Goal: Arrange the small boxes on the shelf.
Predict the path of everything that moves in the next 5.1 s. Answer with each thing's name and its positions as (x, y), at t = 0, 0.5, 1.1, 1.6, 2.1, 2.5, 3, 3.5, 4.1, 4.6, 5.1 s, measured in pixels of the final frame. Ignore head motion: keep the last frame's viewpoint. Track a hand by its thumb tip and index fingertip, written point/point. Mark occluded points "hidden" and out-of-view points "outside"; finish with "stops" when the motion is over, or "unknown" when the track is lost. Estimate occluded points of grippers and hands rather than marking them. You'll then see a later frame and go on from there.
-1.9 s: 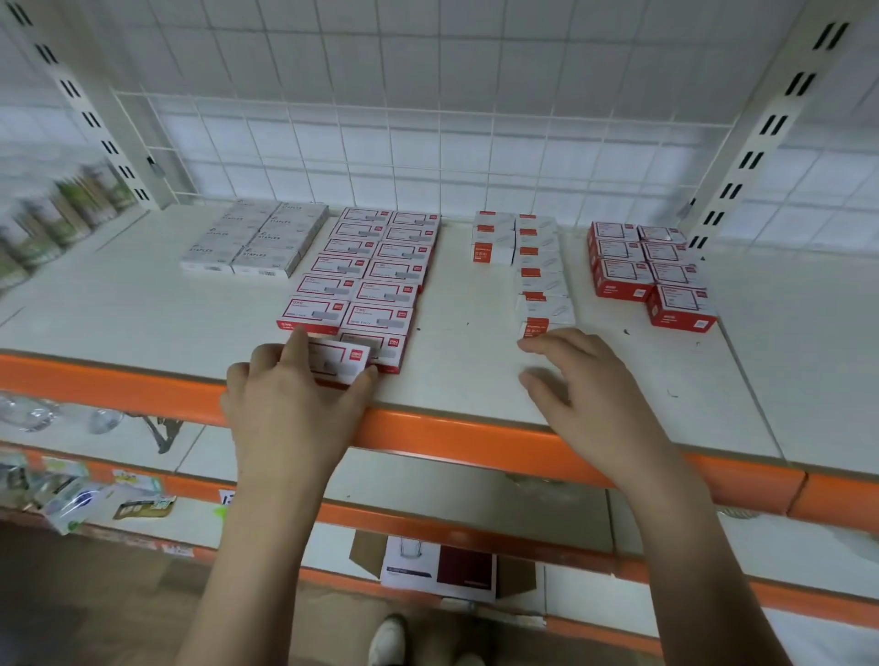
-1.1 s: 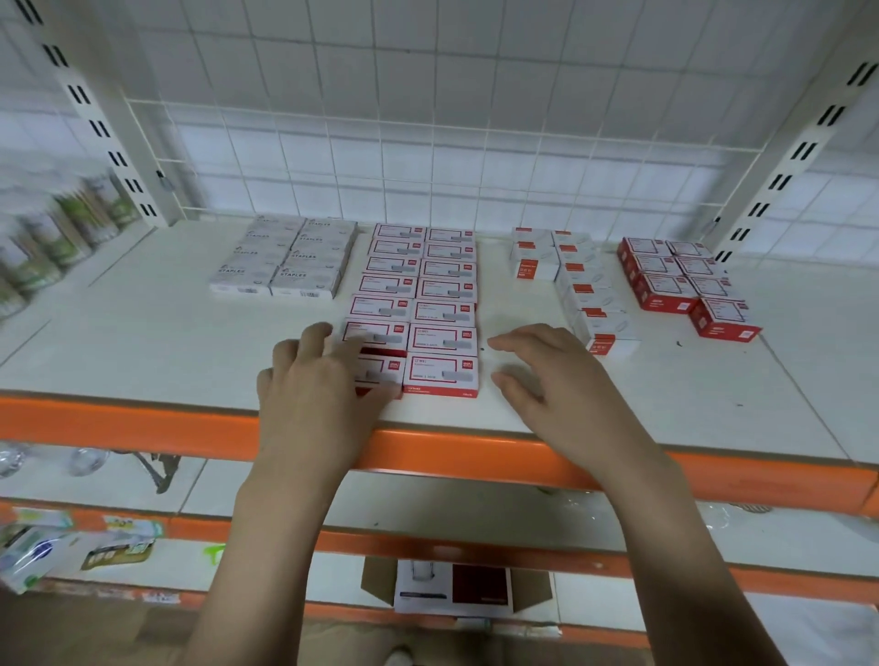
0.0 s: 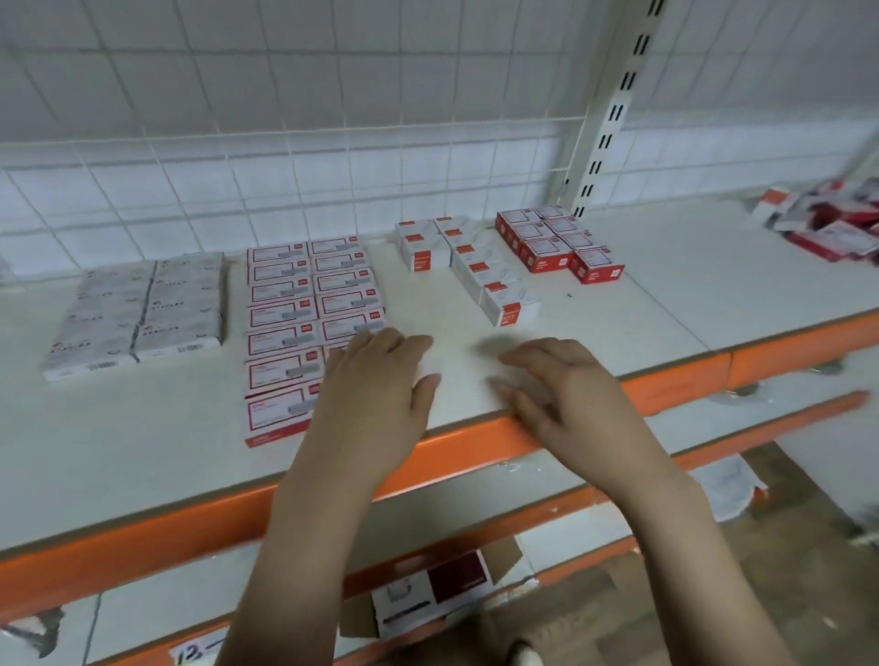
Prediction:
small white box with orange label: hidden (774, 200) (774, 200) (774, 200) (774, 200) (774, 200) (779, 198) (804, 194) (772, 224) (705, 230) (619, 253)
flat white STAPLES box: hidden hidden hidden hidden hidden (806, 194) (806, 194) (805, 193) (805, 193) (751, 219) (690, 235)
left hand: (436, 365)/(431, 326) (698, 355)/(685, 324) (806, 334)/(773, 294) (822, 279)/(783, 251) (838, 228)/(813, 203) (769, 199)/(781, 179) (776, 206)/(773, 190) (802, 204)/(803, 182) (767, 235)/(763, 208) (689, 251)/(686, 221) (627, 277)/(592, 248)
right hand: (508, 391)/(497, 361) (759, 382)/(748, 360) (870, 356)/(854, 329) outside/(870, 276) outside/(875, 228) (878, 208)/(855, 199) (861, 190)/(835, 181) (810, 198)/(778, 180) (798, 195)/(788, 197) (745, 223)/(735, 225) (680, 241)/(688, 241)

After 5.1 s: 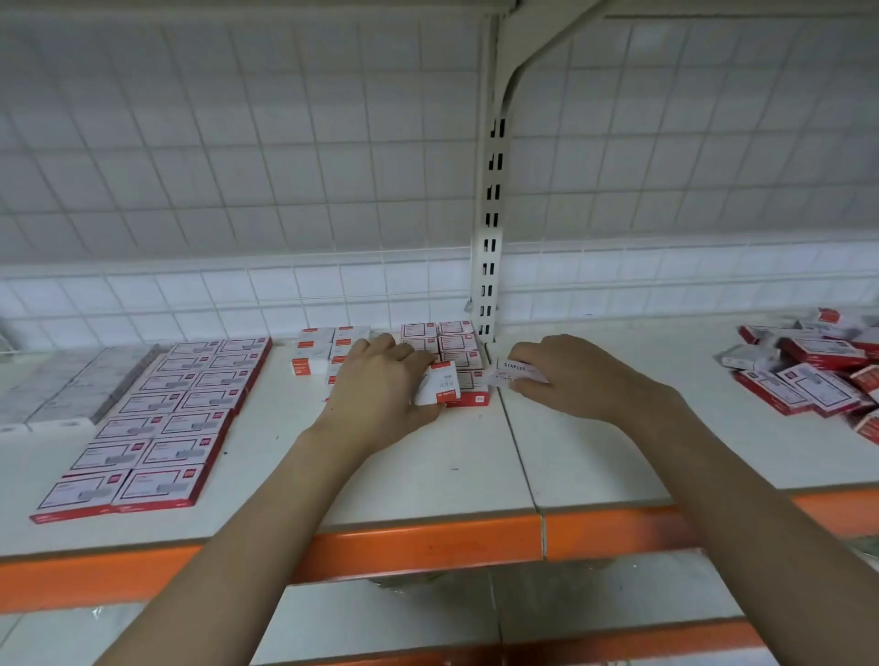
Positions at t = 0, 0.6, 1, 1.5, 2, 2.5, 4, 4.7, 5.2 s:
small white box with orange label: (438, 383) (403, 397) (389, 388) (336, 381) (271, 383) (294, 401) (304, 379) stops
flat white STAPLES box: (515, 372) (501, 380) (495, 382) (438, 374) (347, 374) (332, 392) (344, 390) (66, 427) (5, 456)
left hand: (439, 409)/(421, 374) (432, 406)/(404, 363) (387, 417)/(377, 374) (359, 382)/(331, 358) (269, 398)/(269, 364) (296, 414)/(296, 372) (262, 412)/(270, 382) (1, 473)/(23, 431) outside
right hand: (512, 377)/(529, 376) (498, 388)/(501, 379) (493, 388)/(476, 371) (435, 392)/(425, 351) (343, 394)/(334, 348) (328, 409)/(327, 369) (336, 406)/(336, 364) (60, 444)/(71, 397) (1, 473)/(23, 427)

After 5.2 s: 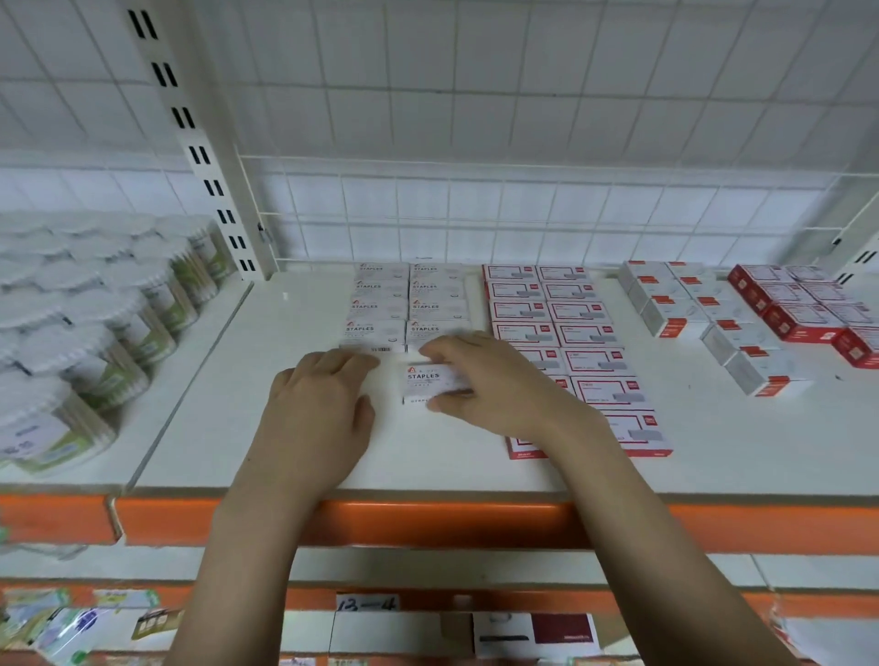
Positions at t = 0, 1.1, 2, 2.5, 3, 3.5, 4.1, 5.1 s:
flat white STAPLES box: (434, 382) (446, 358) hidden hidden hidden hidden hidden hidden
left hand: (357, 407)/(368, 372) (417, 396)/(418, 368) outside outside outside outside outside outside
right hand: (428, 399)/(420, 349) (466, 383)/(469, 353) outside outside outside outside outside outside

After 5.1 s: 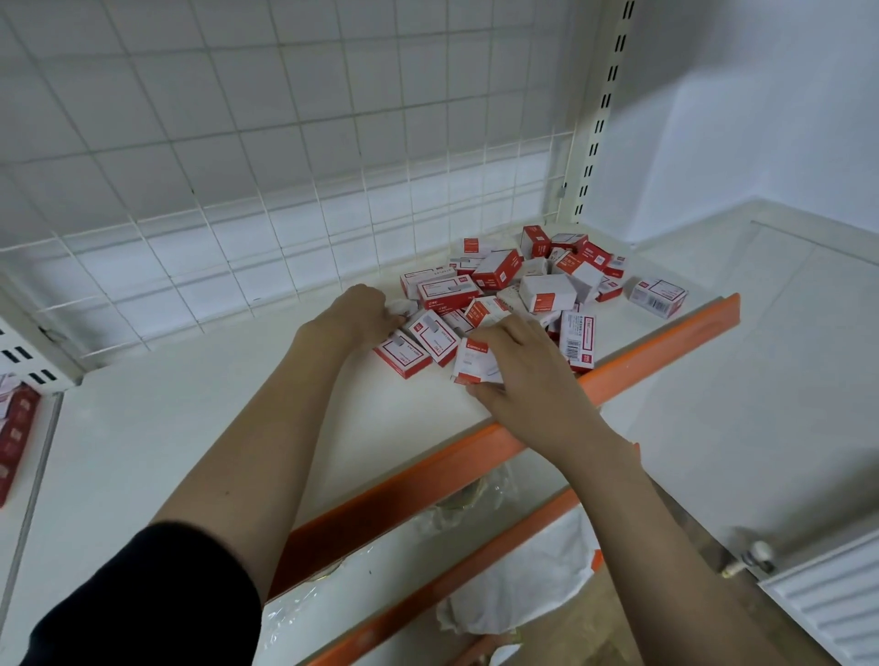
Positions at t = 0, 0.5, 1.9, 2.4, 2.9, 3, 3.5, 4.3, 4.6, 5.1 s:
small white box with orange label: (478, 363) (394, 356) outside (19, 600) outside outside outside outside outside outside
flat white STAPLES box: (398, 309) (259, 343) outside outside outside outside outside outside outside hidden
left hand: (398, 313)/(378, 329) (250, 380)/(239, 324) outside outside outside outside outside outside outside outside
right hand: (465, 376)/(466, 325) (378, 385)/(378, 335) outside outside outside outside outside outside outside outside

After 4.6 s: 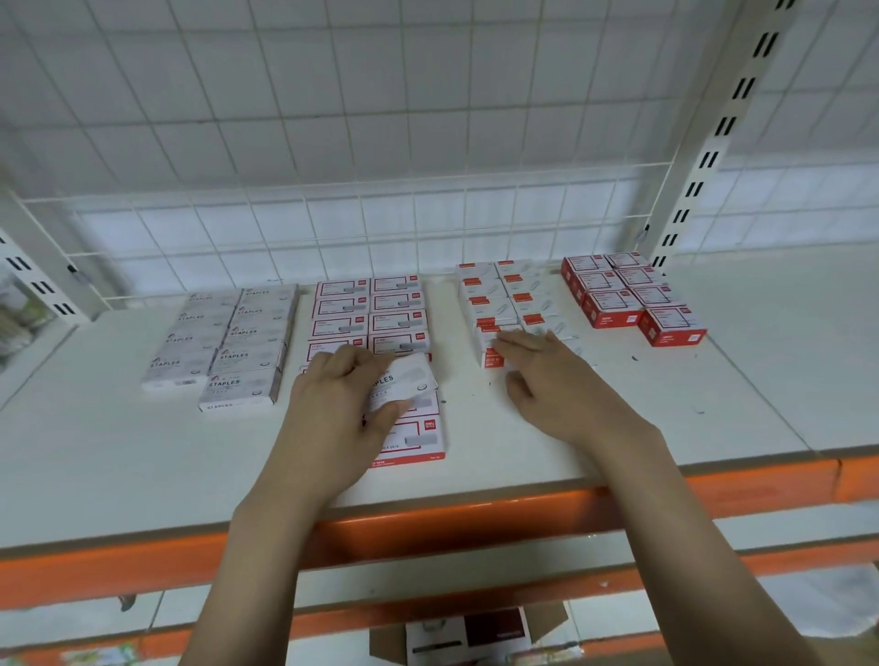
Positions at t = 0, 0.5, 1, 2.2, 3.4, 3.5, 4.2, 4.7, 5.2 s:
flat white STAPLES box: (401, 383) (386, 404) (264, 393) (78, 410) (172, 418) hidden hidden hidden hidden
left hand: (403, 399)/(394, 356) (389, 417)/(371, 372) (283, 413)/(275, 370) (150, 432)/(173, 422) (576, 441)/(572, 389) (665, 457)/(654, 402) outside outside outside
right hand: (507, 366)/(487, 327) (505, 363)/(487, 327) (395, 359)/(382, 319) (254, 424)/(250, 396) (626, 452)/(616, 395) (722, 467)/(705, 412) outside outside outside

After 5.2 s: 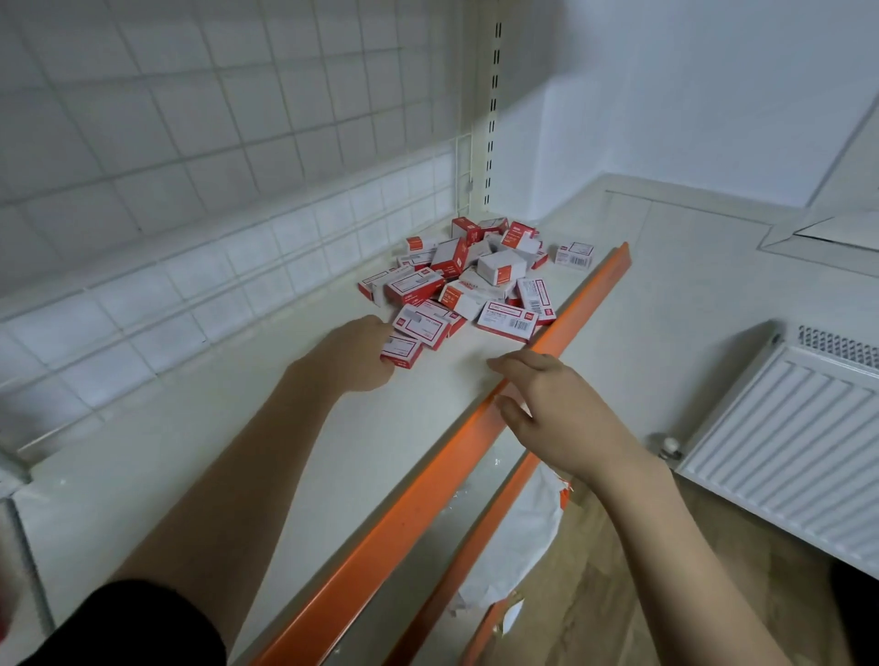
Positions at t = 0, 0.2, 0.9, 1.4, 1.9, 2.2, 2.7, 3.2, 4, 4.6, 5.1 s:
flat red and white staple box: (400, 350) (396, 352) (338, 388) (320, 431) (291, 468) (222, 530) outside outside outside outside hidden
red and white staple box: (422, 324) (422, 324) (411, 322) (408, 325) (382, 387) (336, 416) (96, 581) outside outside outside outside
left hand: (389, 357)/(392, 343) (394, 357)/(387, 340) (335, 410)/(315, 380) (317, 456)/(297, 439) (305, 492)/(262, 427) (245, 538)/(191, 455) outside outside outside outside unknown
right hand: (501, 394)/(485, 353) (496, 391)/(481, 351) (399, 327)/(418, 304) (402, 332)/(421, 311) (376, 405)/(361, 345) (329, 434)/(298, 379) (70, 617)/(19, 562) outside outside outside outside

